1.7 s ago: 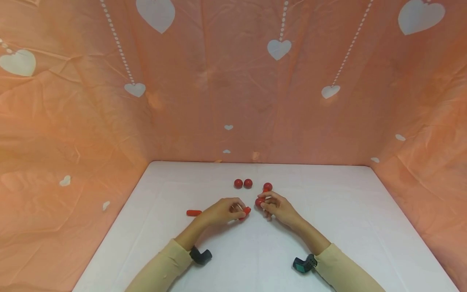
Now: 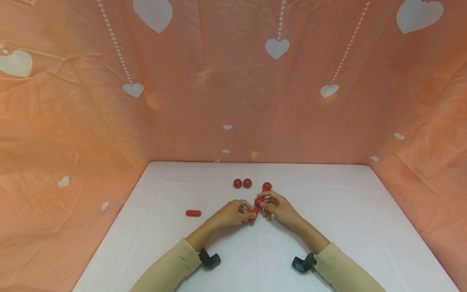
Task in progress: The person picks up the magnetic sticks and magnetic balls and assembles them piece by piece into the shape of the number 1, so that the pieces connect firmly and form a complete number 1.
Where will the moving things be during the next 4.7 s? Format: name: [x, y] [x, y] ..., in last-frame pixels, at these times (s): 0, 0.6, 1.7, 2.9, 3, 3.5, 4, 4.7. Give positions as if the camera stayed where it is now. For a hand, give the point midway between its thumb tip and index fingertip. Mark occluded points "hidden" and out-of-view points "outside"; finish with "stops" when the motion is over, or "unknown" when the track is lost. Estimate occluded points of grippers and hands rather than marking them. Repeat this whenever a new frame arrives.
left hand: [252, 215] [253, 214] [253, 213] [238, 190] [237, 188] [235, 184] stops

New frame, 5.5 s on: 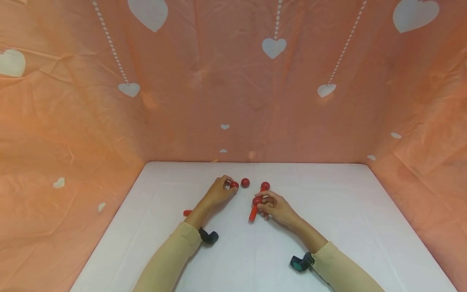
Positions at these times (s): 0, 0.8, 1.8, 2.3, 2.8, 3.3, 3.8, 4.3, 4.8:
red magnetic ball: [234, 186] [234, 190] [236, 203] [238, 209] [239, 213] [240, 219] [243, 222] stops
left hand: [232, 187] [231, 191] [235, 205] [237, 212] [237, 215] [238, 220] [241, 224] stops

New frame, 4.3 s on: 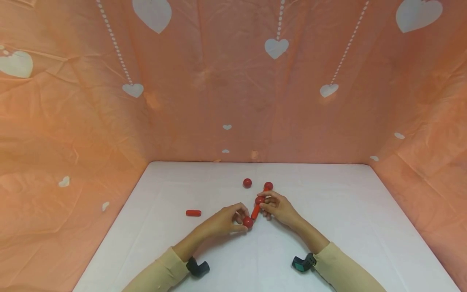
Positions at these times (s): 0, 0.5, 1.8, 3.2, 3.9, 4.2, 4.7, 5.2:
left hand: [246, 224] [246, 224] [242, 223] [210, 212] [197, 214] stops

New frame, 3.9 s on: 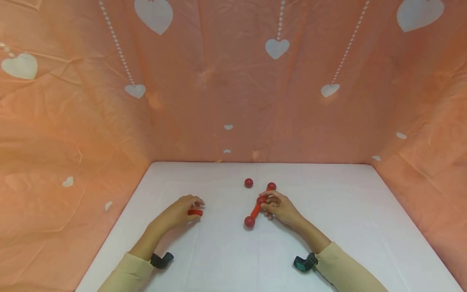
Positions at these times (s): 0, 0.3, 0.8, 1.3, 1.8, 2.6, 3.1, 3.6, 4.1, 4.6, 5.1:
red magnetic stick: [195, 213] [195, 213] [196, 213] [197, 212] [200, 211] [216, 215] [223, 219] [229, 223] [234, 226] [237, 228] [239, 228]
left hand: [198, 213] [196, 215] [194, 215] [195, 215] [200, 215] [214, 221] [221, 224] [227, 227] [232, 231] [236, 232] [236, 233]

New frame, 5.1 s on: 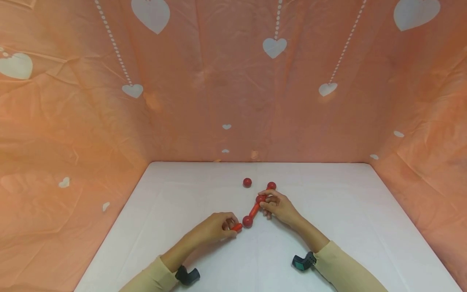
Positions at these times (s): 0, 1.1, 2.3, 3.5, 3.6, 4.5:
left hand: [235, 233] [237, 234] [238, 235] [238, 203] [238, 200] [239, 186]

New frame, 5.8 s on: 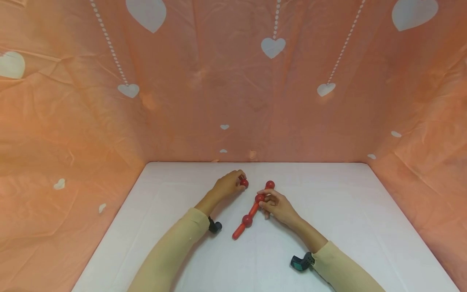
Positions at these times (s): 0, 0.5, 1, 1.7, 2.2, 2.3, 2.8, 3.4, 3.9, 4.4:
red magnetic stick: [253, 209] [253, 208] [252, 209] [253, 209] [253, 209] [253, 209] [253, 209] [253, 209] [250, 207] [245, 206]
red magnetic ball: [247, 220] [247, 219] [246, 219] [246, 218] [246, 218] [246, 219] [245, 218] [246, 218] [243, 216] [239, 213]
red magnetic stick: [239, 231] [238, 229] [237, 230] [237, 229] [237, 228] [237, 228] [236, 228] [237, 228] [234, 226] [231, 224]
red magnetic ball: [244, 184] [242, 186] [239, 189] [229, 197] [224, 204] [223, 206] [221, 210] [220, 217] [221, 221] [221, 222]
left hand: [243, 184] [240, 186] [237, 190] [228, 199] [222, 206] [221, 208] [219, 212] [218, 219] [219, 223] [219, 224]
right hand: [255, 200] [256, 200] [256, 200] [256, 200] [256, 200] [256, 200] [256, 200] [256, 201] [257, 201] [243, 207]

